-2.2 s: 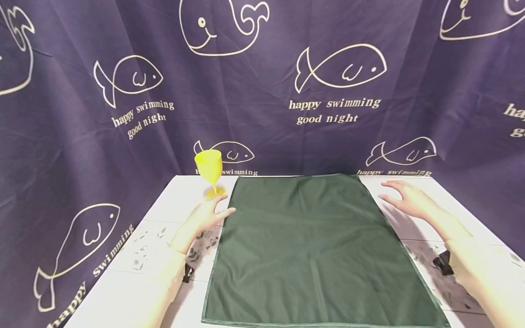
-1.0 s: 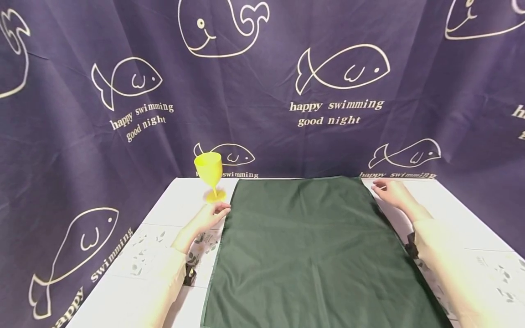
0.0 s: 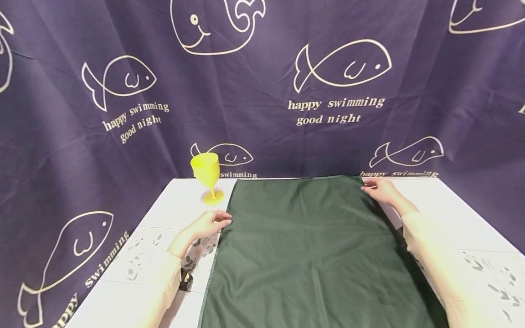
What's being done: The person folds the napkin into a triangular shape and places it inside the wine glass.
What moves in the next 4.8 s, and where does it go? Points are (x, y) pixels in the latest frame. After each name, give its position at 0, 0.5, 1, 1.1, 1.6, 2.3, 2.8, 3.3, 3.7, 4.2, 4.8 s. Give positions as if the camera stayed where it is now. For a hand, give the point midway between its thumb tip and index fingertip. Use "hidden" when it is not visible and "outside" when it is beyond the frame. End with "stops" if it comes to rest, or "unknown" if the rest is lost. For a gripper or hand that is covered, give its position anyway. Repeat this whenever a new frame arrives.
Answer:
right hand: (369, 185) (367, 188) (365, 191) (365, 191) (364, 193) (363, 181) (355, 193) (352, 196) (347, 201) (341, 201) (332, 200)

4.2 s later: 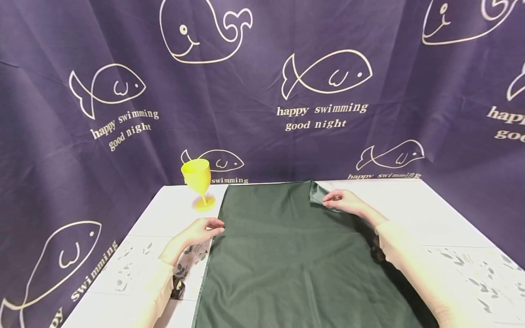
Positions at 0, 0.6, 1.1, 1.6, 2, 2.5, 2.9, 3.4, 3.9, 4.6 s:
right hand: (330, 203) (322, 203) (322, 206) (325, 206) (324, 208) (321, 203) (320, 204) (314, 208) (309, 216) (308, 223)

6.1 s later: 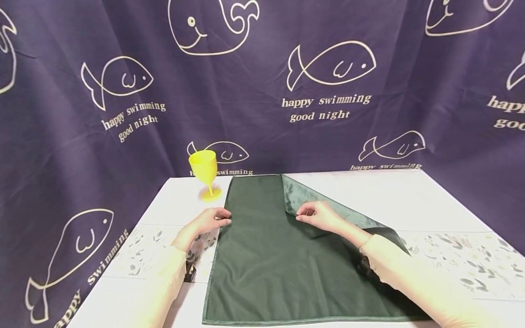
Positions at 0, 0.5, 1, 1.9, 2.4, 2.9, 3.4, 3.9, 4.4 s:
right hand: (303, 219) (302, 221) (298, 226) (317, 232) (341, 233) (350, 230) (352, 220) (352, 222) (356, 228)

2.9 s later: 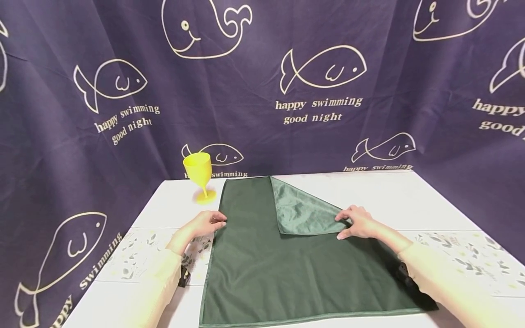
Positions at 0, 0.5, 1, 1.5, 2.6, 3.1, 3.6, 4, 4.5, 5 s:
right hand: (343, 231) (345, 220) (345, 222) (349, 228) (347, 218) (353, 226) (351, 226) (349, 218) (340, 214) (314, 215)

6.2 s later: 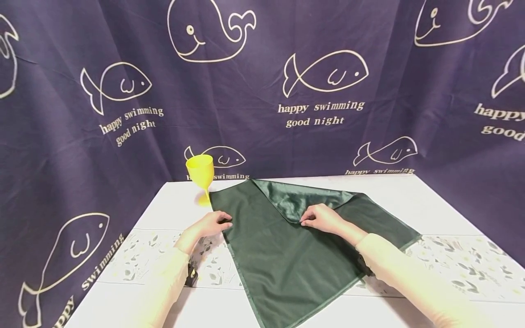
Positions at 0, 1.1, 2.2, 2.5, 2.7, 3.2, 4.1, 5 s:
right hand: (306, 224) (305, 228) (305, 244) (304, 247) (304, 248) (307, 247) (339, 236) (347, 229)

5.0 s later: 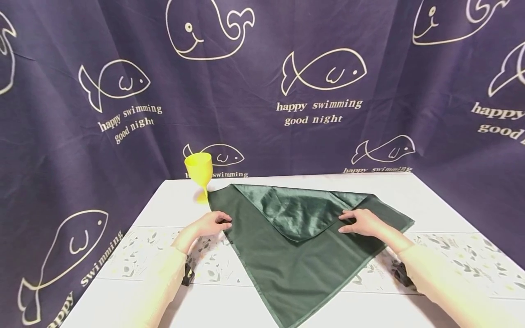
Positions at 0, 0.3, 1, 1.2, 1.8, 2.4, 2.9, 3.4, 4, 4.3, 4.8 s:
right hand: (344, 227) (344, 224) (345, 228) (345, 226) (340, 219) (340, 217) (336, 214) (311, 221) (304, 231) stops

